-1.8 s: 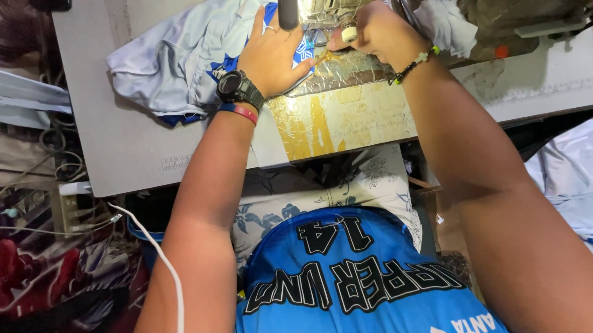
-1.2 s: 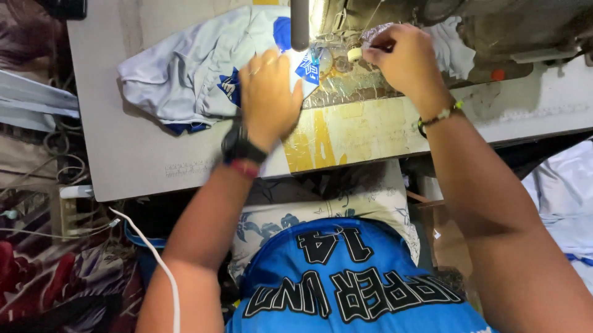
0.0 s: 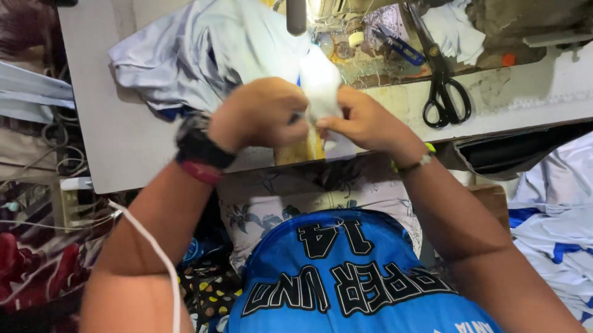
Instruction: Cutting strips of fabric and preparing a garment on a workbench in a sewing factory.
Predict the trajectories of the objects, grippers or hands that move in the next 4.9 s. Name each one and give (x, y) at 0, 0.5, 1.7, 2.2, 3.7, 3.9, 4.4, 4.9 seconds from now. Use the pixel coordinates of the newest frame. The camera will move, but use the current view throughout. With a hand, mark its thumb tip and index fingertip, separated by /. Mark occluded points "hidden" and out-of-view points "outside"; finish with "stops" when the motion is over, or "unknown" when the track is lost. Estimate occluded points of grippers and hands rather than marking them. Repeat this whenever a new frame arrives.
white fabric strip: (322, 97) (325, 99) (370, 89) (317, 113) (339, 101) (347, 93) (327, 115) (334, 120)
left hand: (296, 107)/(279, 113) (295, 35)/(289, 24) (326, 130)/(321, 132) (313, 116)/(321, 125) (343, 134)/(336, 115) (340, 141)/(339, 111) (317, 75)/(309, 78) (324, 87)/(316, 78)
right hand: (322, 125)/(322, 120) (322, 106)/(307, 102) (368, 64)/(360, 67) (300, 171)/(317, 173) (337, 83)/(333, 73) (357, 61)/(343, 58) (333, 102)/(320, 105) (340, 110)/(327, 109)

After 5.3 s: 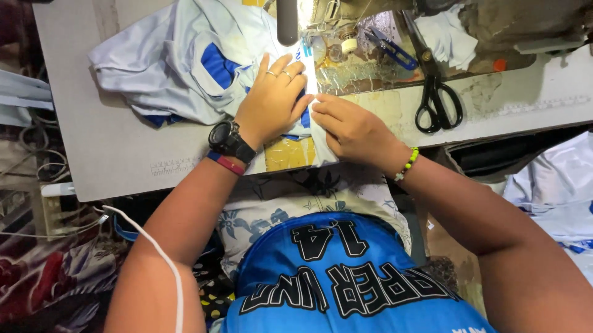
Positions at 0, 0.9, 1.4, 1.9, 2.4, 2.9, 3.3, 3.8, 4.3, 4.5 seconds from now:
white and blue jersey: (197, 63) (194, 48) (191, 45) (189, 56) (191, 57) (188, 58) (191, 55) (170, 47) (207, 73) (210, 73)
white fabric strip: (317, 120) (314, 113) (316, 118) (315, 113) (315, 113) (315, 113) (315, 113) (328, 112) (320, 119) (314, 124)
blue thread snips: (393, 51) (393, 51) (393, 51) (381, 47) (378, 70) (303, 64) (332, 58) (397, 65) stops
left hand: (311, 95)/(301, 90) (300, 67)/(301, 62) (274, 11)/(283, 2) (277, 62)/(271, 65) (281, 57)/(274, 69) (272, 50)/(270, 51) (259, 48)/(262, 37) (254, 75)/(250, 70) (308, 117)/(306, 131) (306, 139)/(312, 156)
right hand: (327, 122)/(311, 116) (319, 103)/(312, 92) (328, 84)/(315, 71) (390, 63)/(388, 44) (383, 72)/(376, 66) (300, 75)/(312, 80) (330, 67)/(341, 71) (326, 100)/(325, 106) (329, 173)/(332, 165) (306, 207)/(316, 197)

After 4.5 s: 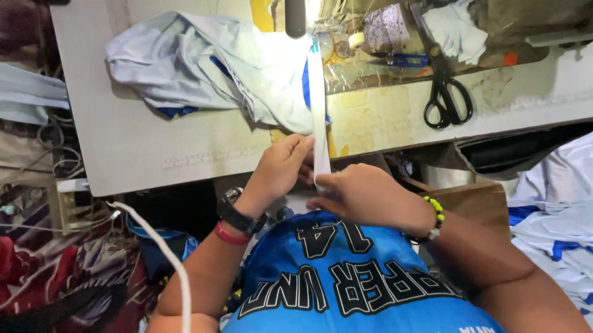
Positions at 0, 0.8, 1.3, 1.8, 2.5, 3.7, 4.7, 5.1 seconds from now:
white and blue jersey: (218, 70) (213, 70) (217, 69) (214, 68) (207, 66) (183, 39) (219, 97) (232, 98)
white fabric strip: (320, 120) (317, 113) (349, 109) (320, 117) (323, 115) (318, 112) (341, 108) (326, 124)
blue thread snips: (404, 60) (386, 50) (401, 56) stops
left hand: (311, 135)/(318, 152) (319, 134)/(331, 140) (330, 125)/(333, 100) (323, 140)/(319, 132) (313, 93)/(309, 89) (272, 41)/(272, 37) (317, 117)/(313, 112) (315, 138)/(324, 148)
right hand: (311, 202)/(322, 193) (379, 56)/(384, 50) (362, 72)/(347, 63) (320, 118)/(311, 113) (333, 133)/(320, 123) (323, 94)/(315, 77) (340, 109)/(338, 107) (325, 208)/(330, 203)

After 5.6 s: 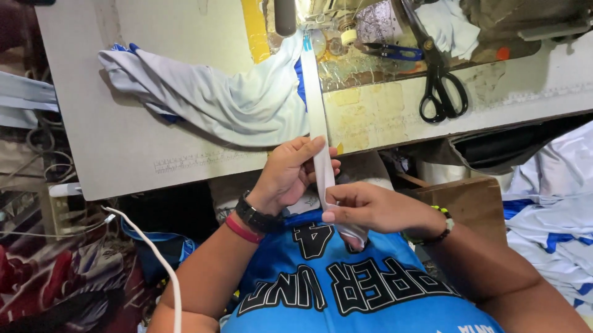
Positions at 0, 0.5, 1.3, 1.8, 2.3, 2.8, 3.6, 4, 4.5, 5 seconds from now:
white and blue jersey: (224, 100) (225, 100) (222, 100) (215, 100) (211, 98) (207, 88) (180, 55) (230, 125) (238, 124) (240, 125)
white fabric strip: (319, 125) (320, 121) (346, 109) (314, 122) (315, 123) (313, 113) (315, 110) (354, 95) (321, 124) (316, 126)
left hand: (322, 138)/(323, 146) (339, 132)/(328, 146) (321, 117)/(319, 90) (312, 134)/(302, 134) (313, 107)/(308, 106) (305, 87)/(306, 79) (262, 56)/(267, 41) (327, 144)/(318, 133) (312, 123)/(308, 132) (312, 130)/(325, 137)
right hand: (324, 217)/(330, 228) (319, 112)/(312, 97) (345, 81)/(339, 77) (314, 115)/(304, 111) (321, 128)/(309, 117) (321, 121)/(313, 111) (321, 94)/(310, 79) (356, 85)/(353, 93) (319, 199)/(324, 187) (321, 207)/(317, 204)

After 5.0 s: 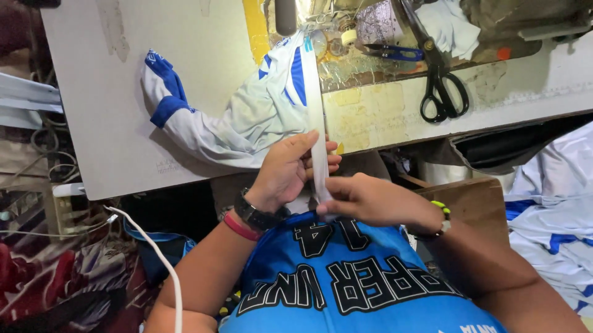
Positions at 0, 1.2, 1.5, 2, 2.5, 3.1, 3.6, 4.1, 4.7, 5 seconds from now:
white and blue jersey: (243, 125) (236, 121) (237, 119) (228, 116) (228, 116) (220, 109) (205, 84) (219, 83) (222, 91) (221, 92)
white fabric strip: (318, 125) (323, 118) (346, 106) (319, 120) (321, 121) (316, 112) (314, 110) (321, 116) (320, 117) (315, 120)
left hand: (314, 129)/(327, 136) (326, 141)/(319, 130) (321, 142)/(329, 122) (311, 89)/(306, 91) (314, 96)/(307, 92) (307, 93)/(305, 87) (301, 63)/(303, 55) (314, 112)/(310, 109) (315, 128)/(317, 129) (311, 139)/(323, 144)
right hand: (323, 206)/(319, 203) (319, 110)/(310, 104) (344, 78)/(329, 73) (322, 115)/(316, 118) (326, 123)/(316, 118) (324, 125)/(321, 118) (320, 104)/(312, 91) (324, 123)/(330, 116) (336, 187)/(326, 179) (311, 213)/(331, 212)

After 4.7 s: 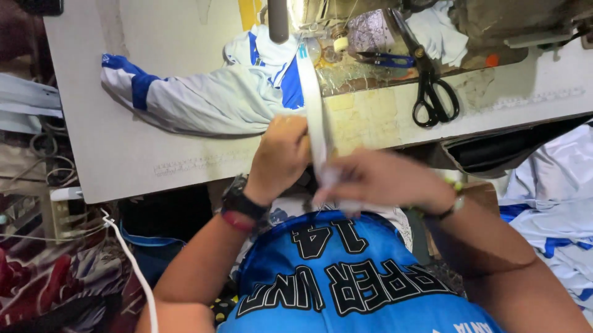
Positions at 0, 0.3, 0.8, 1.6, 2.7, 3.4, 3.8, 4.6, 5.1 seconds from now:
white and blue jersey: (221, 94) (219, 96) (219, 96) (219, 96) (216, 95) (206, 75) (210, 69) stops
white fabric strip: (316, 120) (311, 123) (315, 120) (342, 111) (313, 123) (315, 113) (329, 108) (326, 111) (323, 113)
left hand: (311, 131)/(313, 132) (307, 141)/(319, 147) (323, 140)/(325, 145) (308, 110)/(314, 112) (301, 98)/(304, 87) (291, 69)/(291, 75) (300, 90)/(294, 95) (297, 98)/(295, 104) (298, 99)/(297, 101)
right hand: (331, 188)/(322, 180) (307, 214)/(327, 213) (330, 110)/(326, 92) (337, 84)/(335, 81) (318, 125)/(306, 120) (321, 97)/(307, 91) (329, 67)/(324, 73) (329, 73)/(313, 71) (327, 71)/(312, 79)

